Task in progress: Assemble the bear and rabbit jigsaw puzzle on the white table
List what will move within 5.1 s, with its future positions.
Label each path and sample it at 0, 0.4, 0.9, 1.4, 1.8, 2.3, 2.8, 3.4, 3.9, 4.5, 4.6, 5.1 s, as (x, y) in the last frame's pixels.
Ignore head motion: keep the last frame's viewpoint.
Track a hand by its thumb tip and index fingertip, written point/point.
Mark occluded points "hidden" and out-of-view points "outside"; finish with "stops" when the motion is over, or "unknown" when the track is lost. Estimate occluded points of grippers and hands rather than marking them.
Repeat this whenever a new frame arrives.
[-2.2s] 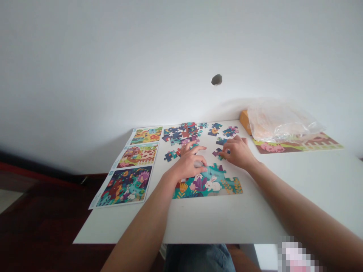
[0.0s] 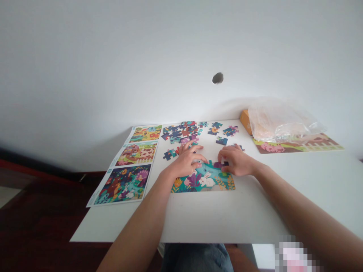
assembled rabbit puzzle section: (202, 178) (202, 178) (202, 178) (202, 178) (202, 178) (205, 179) (212, 178) (217, 179) stops
left hand: (199, 164)/(206, 164) (199, 164)/(207, 164) (200, 165)/(206, 164) (200, 160)/(201, 161) (200, 162)/(199, 162) (201, 162)/(200, 162) (201, 163)/(200, 163) (200, 164)/(204, 165) (184, 150)/(187, 138) (187, 148)/(187, 145) (194, 151)/(192, 146) (196, 149)/(192, 139)
right hand: (223, 168)/(221, 161) (227, 151)/(240, 161) (217, 175)/(215, 178) (219, 165)/(216, 166) (217, 166)/(215, 163) (207, 171)/(210, 163) (216, 160)/(217, 160) (220, 159)/(222, 162) (231, 150)/(227, 147) (226, 150)/(222, 145) (224, 152)/(218, 146) (217, 158)/(214, 148)

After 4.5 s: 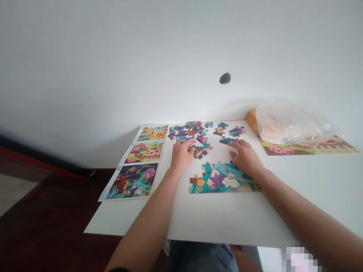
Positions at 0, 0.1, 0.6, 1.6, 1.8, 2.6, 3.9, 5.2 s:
brown bear body puzzle piece: hidden hidden hidden hidden hidden (187, 140) hidden (209, 147)
left hand: (193, 148)/(193, 145) (199, 151)/(198, 146) (202, 149)/(198, 139) (188, 147)/(193, 141) (189, 145)/(192, 141) (191, 143)/(189, 141) unknown
right hand: (233, 151)/(228, 145) (230, 153)/(224, 146) (223, 158)/(220, 149) (214, 171)/(207, 157) (214, 168)/(209, 155) (214, 163)/(211, 152) (213, 162)/(211, 152) (220, 153)/(217, 139)

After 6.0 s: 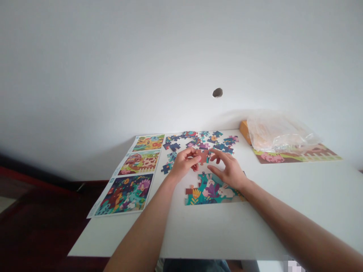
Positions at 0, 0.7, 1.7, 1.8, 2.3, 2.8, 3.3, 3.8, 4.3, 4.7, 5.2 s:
brown bear body puzzle piece: (204, 156) (202, 161) (195, 176) (194, 176) (193, 181) stops
left hand: (201, 157)/(198, 156) (202, 164)/(201, 162) (197, 168)/(193, 174) (196, 168)/(192, 175) (194, 173)/(192, 177) (196, 176)/(194, 175) (196, 179)/(194, 173) (195, 181)/(193, 174) (194, 181)/(191, 174) (198, 185)/(189, 177) (198, 186)/(187, 178)
right hand: (210, 167)/(209, 152) (210, 167)/(210, 169) (209, 177)/(208, 170) stops

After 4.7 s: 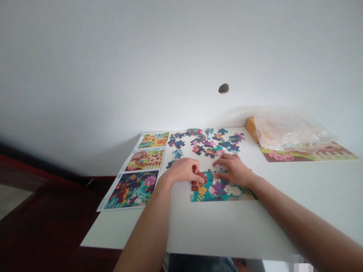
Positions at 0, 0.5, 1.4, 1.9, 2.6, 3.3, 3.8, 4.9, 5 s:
brown bear body puzzle piece: (199, 180) (199, 179) (200, 178) (200, 179) (199, 175) (194, 164) (195, 162) stops
dark blue patterned puzzle piece: hidden hidden hidden hidden hidden hidden (200, 133) (208, 167) (208, 165)
left hand: (204, 182)/(194, 174) (204, 183)/(192, 175) (201, 169)/(202, 166) (200, 212)/(197, 191) (198, 210)/(197, 190) (196, 210)/(196, 189) (196, 212)/(196, 190) (190, 168)/(194, 161) (194, 163)/(198, 158)
right hand: (215, 175)/(214, 166) (214, 175)/(214, 167) (220, 169)/(218, 166) (214, 175)/(212, 169) (195, 184)/(195, 168) (192, 161)/(192, 157) (199, 141)/(202, 135) (209, 162)/(212, 166) (210, 162)/(213, 164)

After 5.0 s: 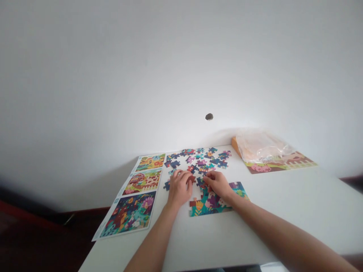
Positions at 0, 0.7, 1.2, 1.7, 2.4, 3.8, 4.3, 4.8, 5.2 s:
brown bear body puzzle piece: (191, 178) (193, 180) (191, 179) (190, 179) (192, 181) (198, 182) stops
dark blue patterned puzzle piece: (201, 182) (200, 178) (200, 175) (199, 174) (204, 175) (204, 169) (199, 172) stops
left hand: (189, 181)/(193, 176) (201, 187)/(200, 172) (198, 182)/(196, 168) (195, 180)/(194, 169) (190, 184)/(193, 176) (199, 187)/(195, 178) (200, 181)/(194, 185) (197, 178)/(193, 185) (197, 178)/(193, 184)
right hand: (203, 178)/(206, 181) (202, 177)/(205, 177) (205, 174)/(204, 177) (204, 175)/(204, 178) (211, 175)/(209, 178) (208, 170)/(208, 172) (206, 171)/(205, 173) (204, 175)/(204, 172) (204, 177)/(204, 171)

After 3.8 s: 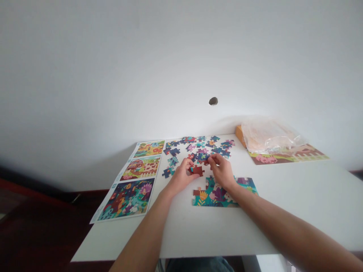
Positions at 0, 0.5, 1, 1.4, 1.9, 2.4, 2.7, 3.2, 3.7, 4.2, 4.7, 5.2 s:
brown bear body puzzle piece: (197, 171) (200, 172) (199, 172) (198, 171) (198, 172) (199, 174) (199, 180) (200, 182) (201, 182) (201, 182) (201, 182) (197, 173)
dark blue patterned puzzle piece: (204, 158) (199, 161) (199, 160) (199, 159) (198, 158) (199, 160) (199, 165) (199, 167) (200, 168) (199, 169) (199, 168) (195, 161)
left hand: (199, 175)/(194, 167) (200, 170)/(194, 174) (197, 166)/(192, 173) (197, 166)/(193, 173) (196, 165)/(194, 170) (197, 168)/(193, 172) (197, 173)/(193, 177) (198, 175)/(193, 179) (199, 175)/(195, 179) (198, 176)/(194, 181) (198, 175)/(195, 179) (194, 168)/(191, 174)
right hand: (209, 159)/(208, 161) (207, 160)/(206, 162) (205, 164)/(205, 161) (204, 166)/(205, 160) (204, 166)/(205, 161) (204, 167)/(204, 160) (205, 167)/(202, 161) (205, 169)/(201, 164) (205, 169)/(202, 165) (204, 169)/(201, 165) (205, 167)/(201, 164) (204, 171)/(200, 162)

